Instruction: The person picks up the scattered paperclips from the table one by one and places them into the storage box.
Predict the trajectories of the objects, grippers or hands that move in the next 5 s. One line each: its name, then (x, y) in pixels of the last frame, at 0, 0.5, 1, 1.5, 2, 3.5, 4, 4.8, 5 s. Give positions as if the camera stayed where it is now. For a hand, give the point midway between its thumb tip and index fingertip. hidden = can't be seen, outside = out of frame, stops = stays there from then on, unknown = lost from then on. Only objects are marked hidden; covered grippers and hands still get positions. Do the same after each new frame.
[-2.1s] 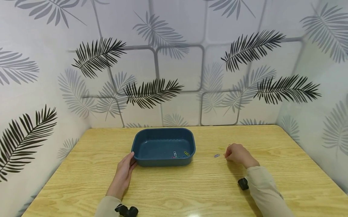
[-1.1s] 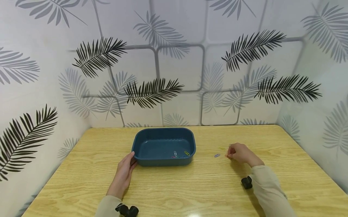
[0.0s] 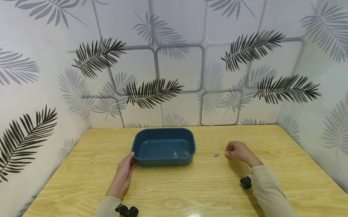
pink paperclip: (227, 151) (225, 145) (219, 140) (203, 136) (200, 134) hidden hidden hidden hidden
right hand: (224, 149) (220, 145) (214, 138) (201, 134) (198, 133) (185, 139) (185, 139) (204, 139) (211, 138)

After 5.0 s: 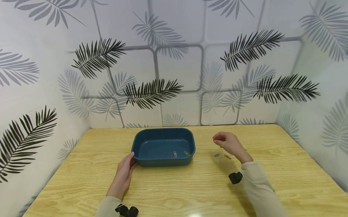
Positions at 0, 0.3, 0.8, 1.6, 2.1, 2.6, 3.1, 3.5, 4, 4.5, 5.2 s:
white paperclip: (243, 152) (243, 152) (243, 152) hidden hidden (242, 151) (240, 150) (236, 146) (226, 145) (216, 137) (195, 137)
right hand: (211, 138) (220, 138) (232, 140) unknown

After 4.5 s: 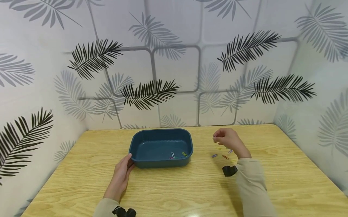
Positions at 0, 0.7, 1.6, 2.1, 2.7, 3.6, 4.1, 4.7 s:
white paperclip: (214, 138) (192, 138) (170, 147) (170, 148) hidden hidden hidden hidden
right hand: (211, 136) (192, 134) (171, 143) (171, 143) (172, 139) (166, 146) (180, 144) (212, 137)

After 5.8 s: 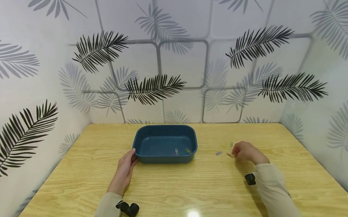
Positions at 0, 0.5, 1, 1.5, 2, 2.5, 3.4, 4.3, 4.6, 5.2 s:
yellow paperclip: hidden hidden (238, 159) (236, 153) (236, 153) (234, 149) (212, 136) (188, 138) (185, 140) hidden
right hand: (232, 153) (233, 153) (234, 155) (233, 149) (231, 148) (230, 144) (209, 132) (188, 133) (184, 135) (184, 136)

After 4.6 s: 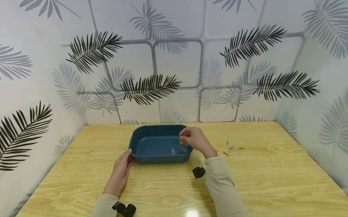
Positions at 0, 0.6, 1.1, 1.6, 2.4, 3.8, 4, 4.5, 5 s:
green paperclip: (241, 148) (241, 148) (241, 148) (241, 148) hidden (241, 149) (237, 149) (237, 148) (231, 145)
right hand: (180, 135) (180, 136) (180, 136) (190, 134) (229, 137) (237, 146) (234, 146) (233, 145) (227, 140)

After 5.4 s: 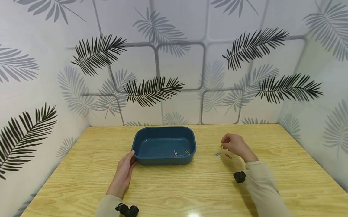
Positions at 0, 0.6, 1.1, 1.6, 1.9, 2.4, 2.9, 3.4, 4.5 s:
green paperclip: (222, 146) (207, 144) (198, 146) (192, 148) (191, 149) hidden hidden hidden hidden
right hand: (219, 141) (206, 140) (198, 141) (192, 143) (191, 144) (190, 144) (193, 142) (212, 140) (224, 151)

